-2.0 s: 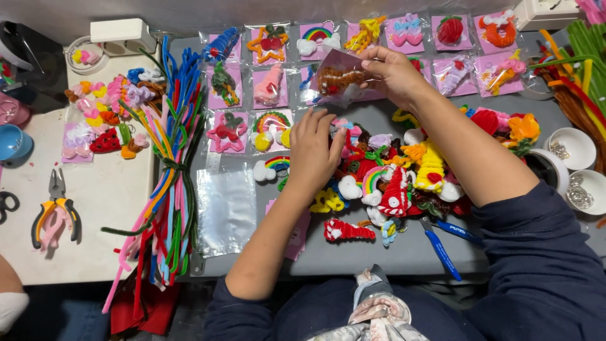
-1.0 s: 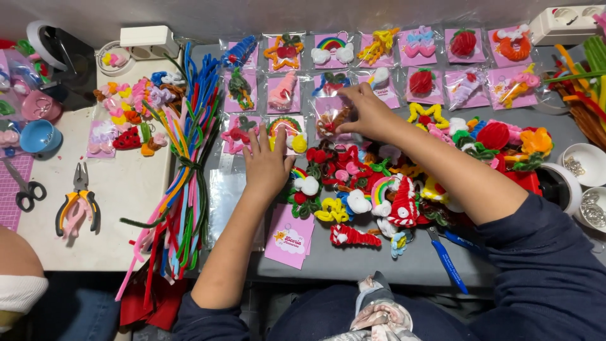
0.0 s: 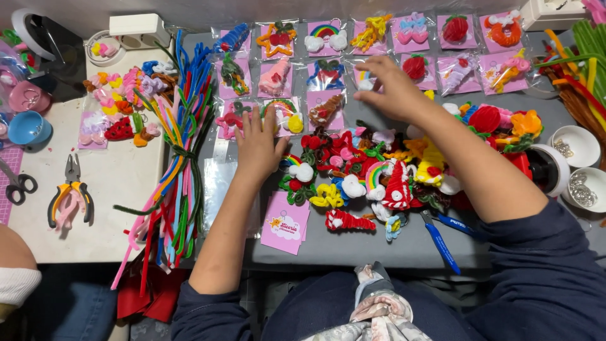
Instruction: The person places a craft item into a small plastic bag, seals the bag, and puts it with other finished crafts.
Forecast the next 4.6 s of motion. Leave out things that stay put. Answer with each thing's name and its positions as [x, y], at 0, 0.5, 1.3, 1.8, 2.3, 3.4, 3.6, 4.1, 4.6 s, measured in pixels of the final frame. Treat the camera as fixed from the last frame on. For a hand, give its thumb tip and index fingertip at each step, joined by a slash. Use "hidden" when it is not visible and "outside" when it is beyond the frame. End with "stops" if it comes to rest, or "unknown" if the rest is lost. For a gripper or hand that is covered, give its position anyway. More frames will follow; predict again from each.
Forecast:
small clear plastic bag: [223, 194] [223, 194] [223, 194] [236, 193] [231, 186] [362, 203] [367, 197] [364, 192] [367, 187]
pink logo card: [285, 223] [285, 223] [285, 223] [285, 223] [284, 222] [428, 117] [414, 124] [394, 147] [378, 171]
left hand: [287, 137]/[272, 106] [214, 165]/[212, 149] [216, 187]/[200, 181] [212, 186]/[204, 185] [198, 179]/[199, 180] [331, 184]/[336, 188] [339, 188]/[345, 191] [338, 183]/[339, 183] [338, 182]/[339, 182]
right hand: [355, 96]/[354, 67] [441, 122]/[439, 103] [344, 205]/[345, 195] [295, 237]/[309, 207] [299, 236]/[311, 208] [462, 123]/[467, 113] [449, 129]/[452, 117] [426, 141]/[428, 128] [409, 160]/[402, 148]

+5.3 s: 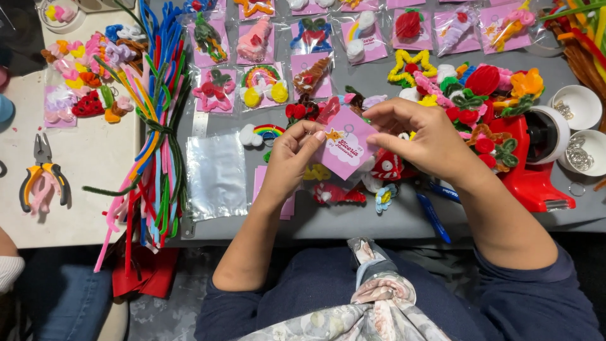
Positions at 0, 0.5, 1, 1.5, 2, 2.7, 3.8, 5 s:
small clear plastic bag: [345, 147] [337, 150] [308, 140] [301, 112] [297, 115] [283, 109] [284, 110] [272, 105]
pink logo card: [347, 142] [339, 144] [309, 129] [301, 100] [297, 103] [282, 99] [282, 101] [269, 95]
red and white pipe-cleaner hat: [387, 164] [387, 164] [387, 164] [387, 164] [387, 164] [387, 164] [476, 122] [472, 124]
pink-edged rainbow craft with white clouds: [363, 143] [363, 143] [363, 143] [363, 143] [363, 143] [363, 143] [363, 143] [390, 151]
left hand: [319, 134]/[324, 130] [331, 159]/[333, 160] [303, 136]/[307, 138] [295, 111]/[298, 113] [291, 115]/[298, 113] [279, 110]/[284, 106] [279, 113]/[287, 104] [266, 107]/[270, 104]
right hand: [370, 136]/[363, 113] [359, 123]/[351, 120] [373, 130]/[369, 109] [428, 162]/[435, 131] [417, 181]/[419, 176] [414, 182]/[417, 174] [498, 149]/[503, 140] [400, 136]/[394, 129]

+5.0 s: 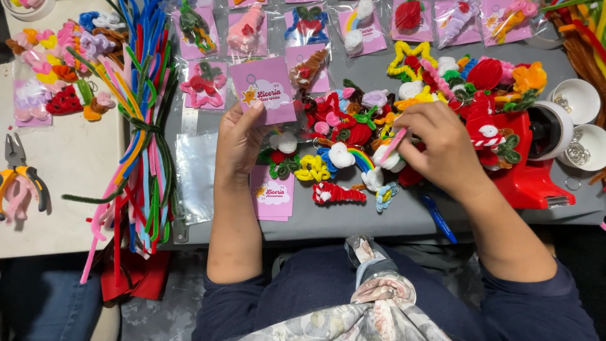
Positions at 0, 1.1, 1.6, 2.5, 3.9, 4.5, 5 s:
pink-edged rainbow craft with white clouds: [391, 149] [347, 181] stops
small brown and orange craft with green leaves: hidden [383, 146] [397, 141] [418, 124] [438, 115] [407, 146] [438, 106]
left hand: [260, 104]/[264, 100] [264, 105]/[269, 100] [267, 105]/[272, 100] [269, 107]/[273, 99] stops
right hand: [401, 133]/[395, 126] [398, 137]/[395, 129] [399, 147]/[392, 131] [426, 129]/[426, 119] [448, 123]/[444, 106] [405, 153]/[398, 136] [447, 116]/[430, 102]

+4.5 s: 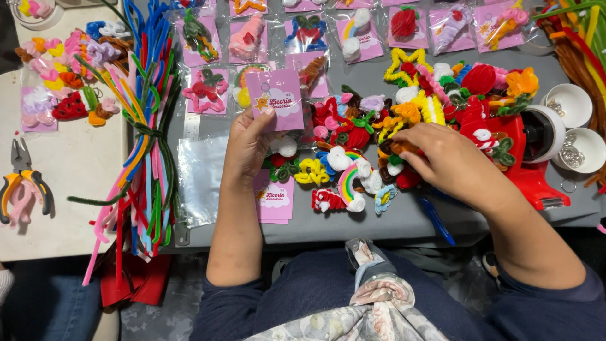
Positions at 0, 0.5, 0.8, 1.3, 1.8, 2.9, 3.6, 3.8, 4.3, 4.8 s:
small clear plastic bag: [276, 109] [277, 109] [277, 109] [278, 109] [279, 109] [277, 109] [278, 109] [279, 108] [313, 124] [314, 131]
pink logo card: [276, 100] [276, 100] [276, 101] [277, 100] [278, 100] [277, 101] [278, 101] [279, 101] [314, 119] [315, 126]
yellow coiled cone craft: [432, 111] [432, 111] [432, 111] [441, 116] [446, 122] stops
small brown and orange craft with green leaves: [405, 149] [435, 110] [431, 118] [418, 134] hidden [388, 111] [389, 96] [387, 103] [409, 142] [399, 151]
dark brown star craft with red cherries: hidden hidden hidden [444, 144] [449, 143] [486, 158] stops
left hand: [273, 112]/[278, 102] [273, 112]/[278, 103] [273, 111]/[278, 102] [275, 111]/[280, 102] [276, 111]/[281, 103] [275, 109]/[279, 105] [275, 108]/[280, 104] [276, 109]/[281, 105] [312, 128]/[309, 112] [310, 138]/[283, 108]
right hand: [404, 156]/[396, 139] [443, 119]/[427, 106] [435, 129]/[424, 114] [415, 162]/[434, 156] [472, 129]/[475, 131] [392, 137]/[393, 131] [387, 124]/[390, 117] [394, 140]/[392, 124] [399, 172]/[397, 159] [401, 168]/[404, 162]

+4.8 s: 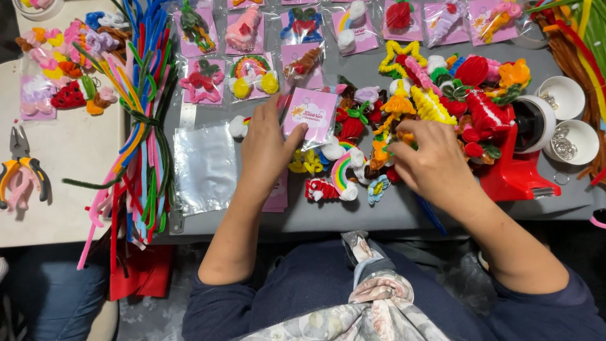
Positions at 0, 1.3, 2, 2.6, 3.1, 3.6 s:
small clear plastic bag: [309, 119] [297, 100] stops
pink logo card: [310, 115] [299, 94] stops
small brown and orange craft with green leaves: [393, 142] [361, 148] [350, 140] [349, 136] [326, 131] [305, 131]
left hand: [304, 126]/[278, 96] [358, 147]/[363, 144] [348, 138]/[355, 135] [347, 137]/[345, 139] [326, 136]/[329, 130] [304, 136]/[305, 126]
right hand: [394, 157]/[397, 152] [391, 171]/[392, 166] [374, 173]/[379, 167] [495, 251]/[487, 250] [442, 189]/[451, 187] [374, 127]/[385, 124]

